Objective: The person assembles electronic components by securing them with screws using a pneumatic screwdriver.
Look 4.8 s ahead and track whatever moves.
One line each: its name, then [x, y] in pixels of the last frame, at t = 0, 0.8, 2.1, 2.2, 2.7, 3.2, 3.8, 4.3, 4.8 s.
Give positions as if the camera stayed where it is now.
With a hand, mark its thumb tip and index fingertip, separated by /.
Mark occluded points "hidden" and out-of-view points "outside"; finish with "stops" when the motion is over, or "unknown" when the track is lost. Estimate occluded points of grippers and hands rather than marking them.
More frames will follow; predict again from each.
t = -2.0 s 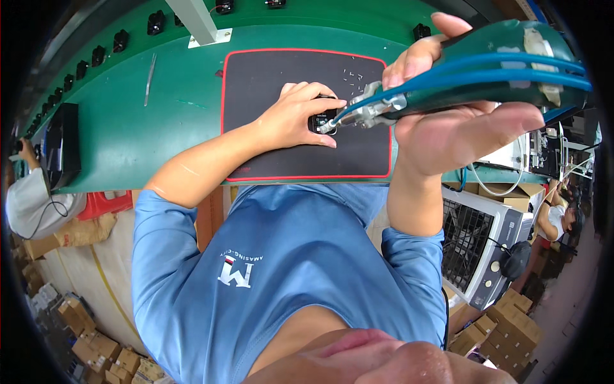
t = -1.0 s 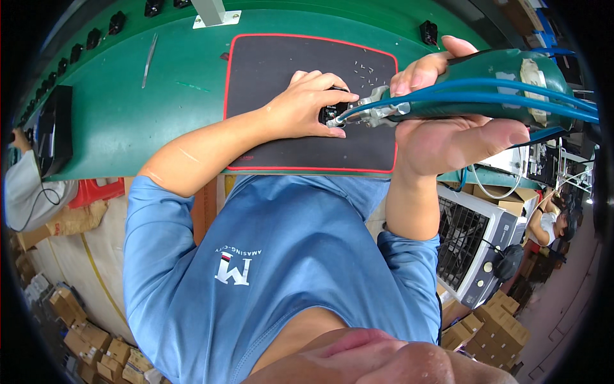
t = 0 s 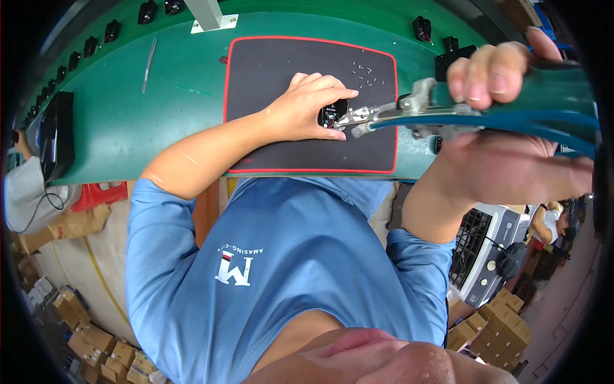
green pneumatic screwdriver: [499, 104] [462, 70] [538, 88] [536, 89] [543, 83] [527, 69] [490, 74] [471, 92] [468, 95]
small black electronic component: [332, 113] [334, 116] outside outside outside stops
small black electronic component: [422, 29] [422, 29] [422, 29] [422, 29] [422, 24] [360, 76] [342, 119] [335, 117] [333, 117]
left hand: [338, 138]/[351, 100] [341, 140]/[348, 106] [303, 2]/outside [311, 3]/outside [403, 41]/[408, 17] [335, 96]/[356, 65] [345, 137]/[359, 95] stops
right hand: [579, 223]/[532, 27] [523, 153]/[432, 22] [572, 122]/[522, 51] [573, 126]/[526, 54] [568, 116]/[524, 44] [558, 100]/[509, 34] [558, 143]/[466, 27] [534, 172]/[456, 38] [528, 168]/[452, 40]

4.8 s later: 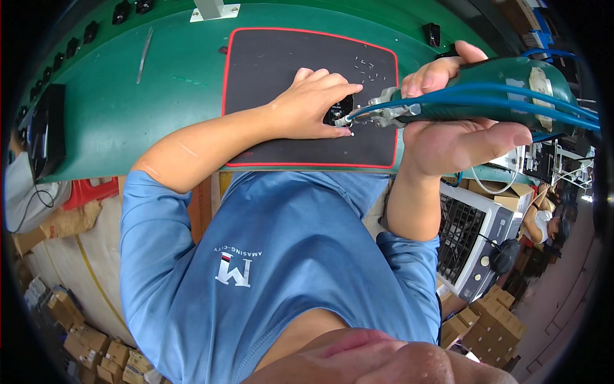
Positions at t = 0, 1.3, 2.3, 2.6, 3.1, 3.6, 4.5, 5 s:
green pneumatic screwdriver: [475, 94] [469, 83] [531, 77] [541, 97] [541, 100] [539, 95] [543, 97] [502, 73]
small black electronic component: [339, 110] [340, 114] [323, 9] outside outside stops
small black electronic component: [433, 35] [433, 35] [433, 35] [433, 35] [415, 29] [411, 29] [373, 64] [341, 105]
left hand: [344, 134]/[360, 91] [341, 137]/[360, 96] [328, 28]/outside outside [408, 52]/[416, 22] [404, 49]/[404, 18] [358, 87]/[378, 57] [338, 136]/[361, 96]
right hand: [530, 166]/[462, 40] [526, 153]/[445, 28] [570, 111]/[524, 41] [576, 138]/[535, 60] [576, 145]/[539, 65] [576, 139]/[539, 62] [571, 135]/[532, 60] [548, 144]/[480, 24]

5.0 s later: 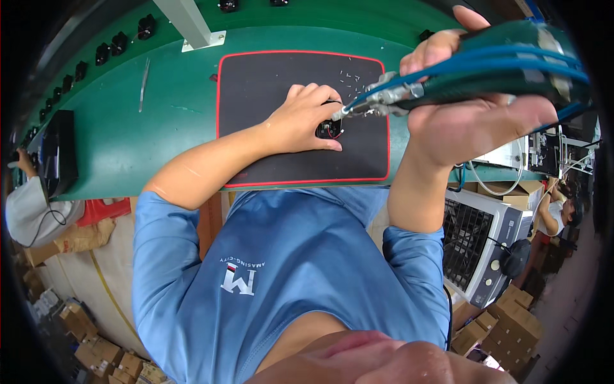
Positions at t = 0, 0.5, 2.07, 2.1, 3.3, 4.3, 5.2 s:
green pneumatic screwdriver: [480, 69] hidden [479, 89] [479, 90] [460, 105] [455, 83] [529, 108]
left hand: [333, 152]/[351, 111] [337, 152]/[351, 110] [334, 135]/[332, 131] [335, 135]/[331, 132] [342, 151]/[346, 110] [342, 153]/[352, 108] [337, 155]/[348, 98]

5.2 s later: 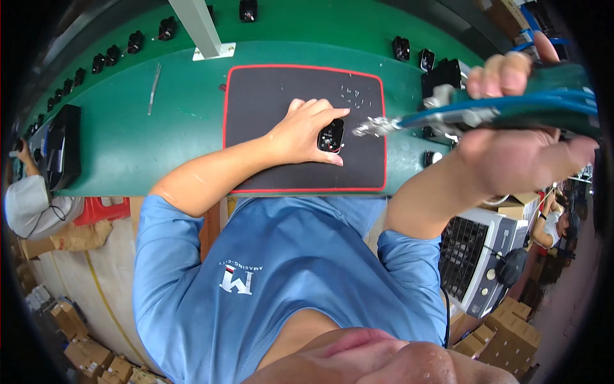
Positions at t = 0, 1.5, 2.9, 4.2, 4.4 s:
green pneumatic screwdriver: [508, 108] [509, 86] [457, 90] [436, 80] [456, 88]
small black electronic component: [331, 135] [252, 13] stops
small black electronic component: [401, 48] [401, 48] [322, 132] [324, 142] [325, 141]
left hand: [335, 166]/[346, 113] [355, 58]/[366, 27] [331, 163]/[342, 112] [335, 169]/[344, 120] [334, 170]/[345, 120]
right hand: [591, 190]/[531, 37] [557, 115]/[497, 49] [524, 165]/[441, 39] [536, 130]/[423, 30] [561, 99]/[438, 9]

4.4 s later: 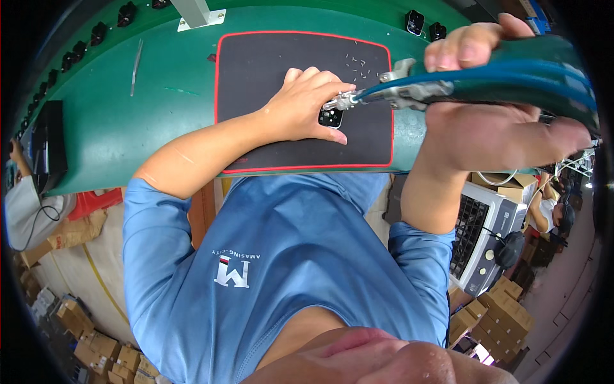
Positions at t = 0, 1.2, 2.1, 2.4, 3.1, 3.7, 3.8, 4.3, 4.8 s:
green pneumatic screwdriver: [494, 77] [456, 66] [552, 106] [530, 71] [530, 78] [528, 57] [519, 51] [477, 73] [475, 81]
small black electronic component: [331, 113] [331, 116] [324, 98] [307, 8] outside stops
small black electronic component: [414, 22] [414, 22] [414, 22] [414, 22] [389, 19] [341, 65] [328, 101] [333, 105] [333, 109]
left hand: [338, 142]/[350, 89] [341, 140]/[348, 97] [332, 127]/[340, 77] [316, 32]/outside [391, 41]/[404, 16] [341, 98]/[354, 44] [330, 131]/[344, 77] [338, 137]/[351, 90] [339, 141]/[351, 93]

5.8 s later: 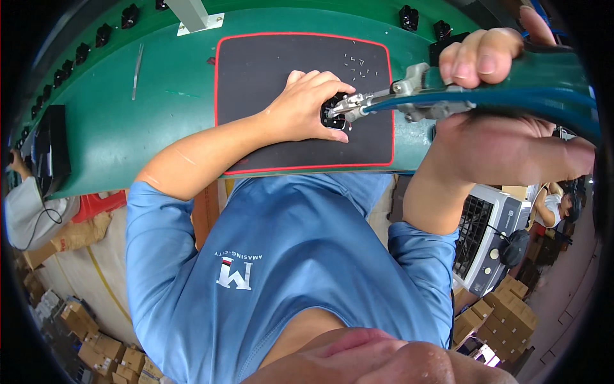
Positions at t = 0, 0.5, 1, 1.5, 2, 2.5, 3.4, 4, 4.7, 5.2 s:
green pneumatic screwdriver: [504, 91] [463, 66] [467, 41] [531, 73] [536, 72] [537, 75] [484, 90] [475, 91] [493, 83] [462, 73]
small black electronic component: [335, 112] [333, 113] [331, 113] outside outside outside hidden hidden hidden hidden
small black electronic component: [409, 18] [409, 18] [409, 18] [409, 18] [396, 14] [382, 15] [335, 114] [336, 115] [335, 118] [335, 122]
left hand: [340, 141]/[351, 94] [342, 142]/[352, 97] [338, 136]/[347, 91] [322, 25]/outside [383, 39]/[400, 6] [375, 38]/[382, 9] [339, 136]/[355, 100] [339, 138]/[355, 101] [339, 141]/[354, 98] [341, 142]/[346, 107]
right hand: [568, 162]/[491, 9] [529, 176]/[433, 12] [559, 109]/outside [575, 114]/[525, 33] [577, 112]/[527, 37] [573, 108]/[523, 34] [544, 153]/[445, 32] [532, 178]/[451, 37] [565, 132]/[493, 14] [527, 163]/[439, 22]

